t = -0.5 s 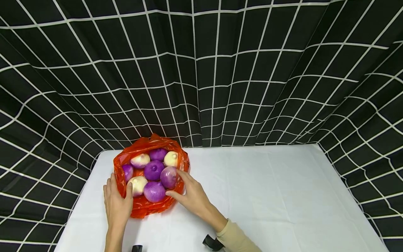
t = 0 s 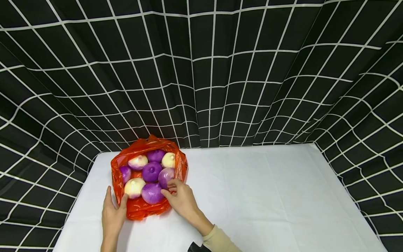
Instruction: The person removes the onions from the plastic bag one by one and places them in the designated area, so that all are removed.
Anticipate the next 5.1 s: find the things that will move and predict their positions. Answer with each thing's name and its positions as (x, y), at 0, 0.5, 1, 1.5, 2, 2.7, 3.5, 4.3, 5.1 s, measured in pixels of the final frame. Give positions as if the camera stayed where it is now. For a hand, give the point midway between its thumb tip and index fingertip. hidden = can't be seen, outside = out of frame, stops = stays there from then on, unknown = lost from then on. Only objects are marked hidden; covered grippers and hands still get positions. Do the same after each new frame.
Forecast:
purple onion: (152, 193) (152, 193) (151, 191) (149, 194) (145, 194) (161, 185) (198, 158) (202, 154) (203, 156)
right hand: (168, 187) (163, 191) (157, 197) (155, 196) (150, 194) (163, 184) (202, 158) (206, 154) (209, 153)

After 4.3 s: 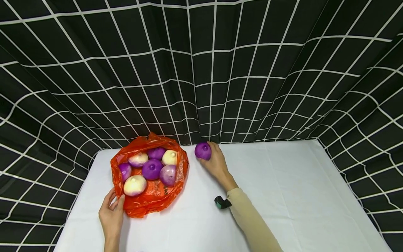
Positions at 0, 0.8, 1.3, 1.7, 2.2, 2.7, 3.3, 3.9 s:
white and purple onion: (168, 175) (168, 175) (168, 175) (168, 175) hidden hidden (162, 180) (160, 179)
right hand: (207, 151) (209, 150) (174, 170) (158, 181) (167, 177) (170, 176) (164, 180) (161, 178)

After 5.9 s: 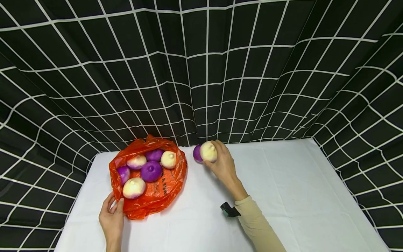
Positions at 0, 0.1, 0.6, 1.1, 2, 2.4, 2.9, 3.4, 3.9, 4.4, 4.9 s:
white and purple onion: (209, 152) (212, 150) (219, 151) stops
right hand: (211, 151) (215, 150) (223, 151) (223, 150) (193, 150) (163, 169) (146, 188) (135, 191) (135, 191) (136, 191) (141, 189)

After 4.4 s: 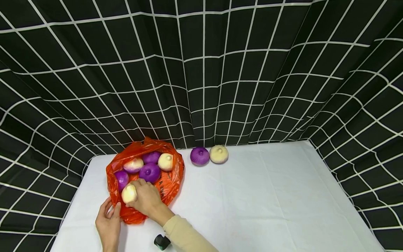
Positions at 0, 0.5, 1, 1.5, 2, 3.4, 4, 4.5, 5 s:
white and purple onion: (130, 194) (135, 192) (142, 184) (147, 181) (153, 177) (185, 162) (203, 157) (216, 154) (232, 148)
right hand: (132, 195) (137, 192) (144, 184) (148, 181) (156, 177) (188, 162) (205, 157) (218, 153) (234, 147)

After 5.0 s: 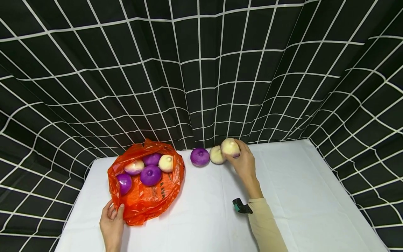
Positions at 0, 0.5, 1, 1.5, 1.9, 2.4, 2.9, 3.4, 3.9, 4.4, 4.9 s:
right hand: (233, 148) (243, 146) (240, 149) (241, 148) (234, 143) (207, 143) (177, 159) (161, 167) (156, 172) (151, 175) (154, 176)

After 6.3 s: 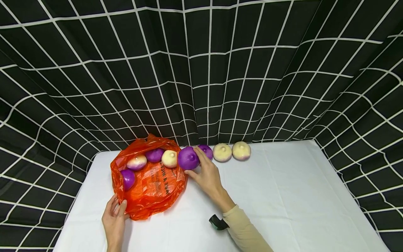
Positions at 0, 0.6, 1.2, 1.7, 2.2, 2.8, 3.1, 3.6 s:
purple onion: (188, 158) (216, 157) (241, 156) (253, 153) (261, 151) stops
right hand: (193, 160) (221, 159) (246, 158) (259, 154) (266, 151) (266, 152) (267, 150) (262, 144)

